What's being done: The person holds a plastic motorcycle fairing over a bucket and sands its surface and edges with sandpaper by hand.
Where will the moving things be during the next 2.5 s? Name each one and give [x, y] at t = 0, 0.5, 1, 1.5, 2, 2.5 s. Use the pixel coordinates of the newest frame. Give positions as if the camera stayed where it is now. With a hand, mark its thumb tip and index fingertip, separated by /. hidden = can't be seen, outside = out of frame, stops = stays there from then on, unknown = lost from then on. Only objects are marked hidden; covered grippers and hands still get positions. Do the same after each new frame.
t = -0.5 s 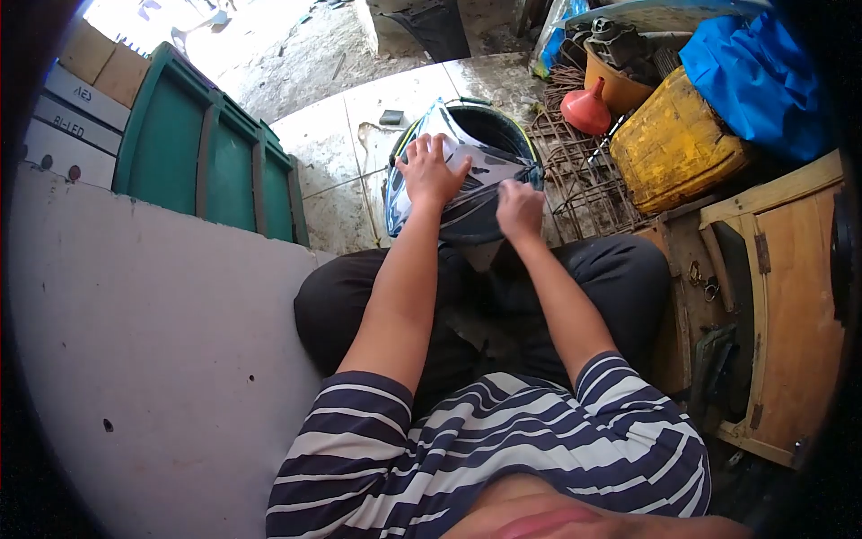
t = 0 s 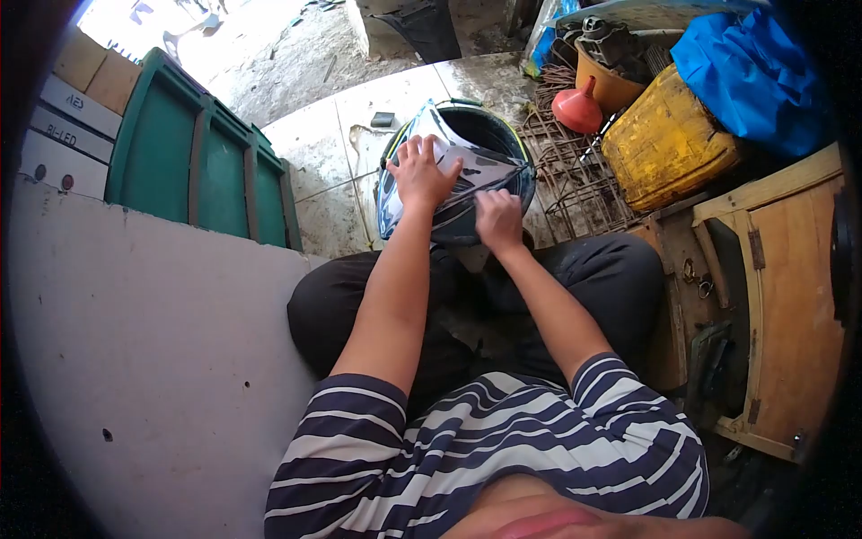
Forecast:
small piece of sandpaper: [485, 194] [506, 183] [488, 193] [505, 183] [491, 192] [508, 183]
right hand: [479, 200]/[480, 203] [500, 185]/[498, 186] [481, 199]/[480, 200] [500, 183]/[499, 185] [487, 196]/[486, 197] [503, 183]/[502, 184]

